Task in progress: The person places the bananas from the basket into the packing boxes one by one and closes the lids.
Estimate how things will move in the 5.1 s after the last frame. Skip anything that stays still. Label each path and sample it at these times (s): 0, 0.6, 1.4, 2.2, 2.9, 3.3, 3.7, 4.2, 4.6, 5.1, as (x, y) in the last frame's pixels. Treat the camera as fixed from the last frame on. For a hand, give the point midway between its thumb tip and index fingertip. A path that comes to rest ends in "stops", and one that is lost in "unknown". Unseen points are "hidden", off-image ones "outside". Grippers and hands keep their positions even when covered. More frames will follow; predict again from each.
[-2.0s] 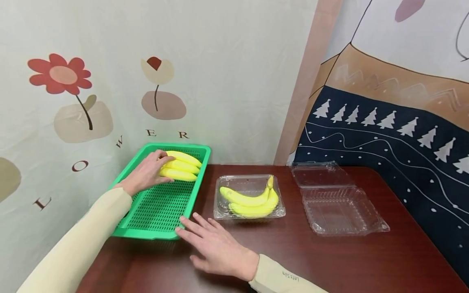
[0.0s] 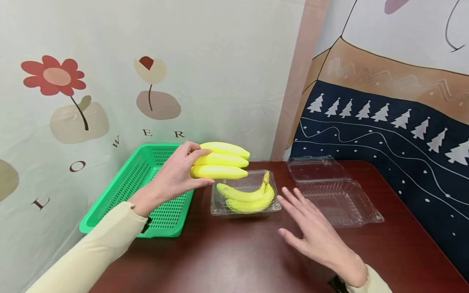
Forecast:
bunch of three yellow bananas: (215, 160) (257, 172) (304, 187) (322, 195) (337, 193) (323, 194) (319, 199) stops
left hand: (205, 169) (246, 179) (292, 192) (311, 197) (331, 193) (317, 191) (313, 195) (311, 195) (306, 190) (304, 189)
right hand: (273, 215) (334, 191) (360, 192) (353, 202) (351, 210) (347, 205) (343, 204) (342, 204) (343, 204) (347, 203)

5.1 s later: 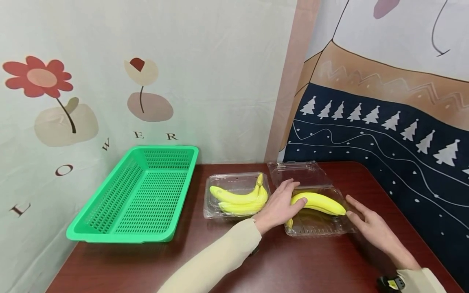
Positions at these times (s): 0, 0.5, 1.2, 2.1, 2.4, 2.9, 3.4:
clear plastic clamshell box: (314, 208) (314, 208) (314, 208) (307, 198) stops
left hand: (297, 191) (289, 183) (282, 179) (276, 176) (277, 176) (277, 174) (279, 172)
right hand: (340, 204) (338, 182) (328, 177) (326, 177) (328, 176) stops

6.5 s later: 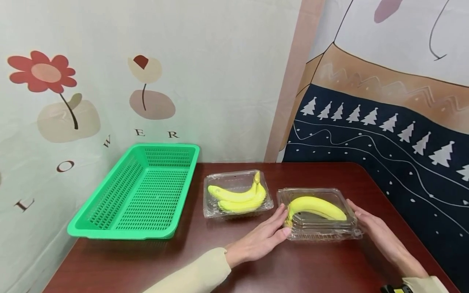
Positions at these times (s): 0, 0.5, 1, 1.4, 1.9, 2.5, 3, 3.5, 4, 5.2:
right hand: (346, 207) (348, 214) (346, 217) (347, 217) (349, 225) (345, 219) (344, 224) (348, 223) (348, 223) (348, 217)

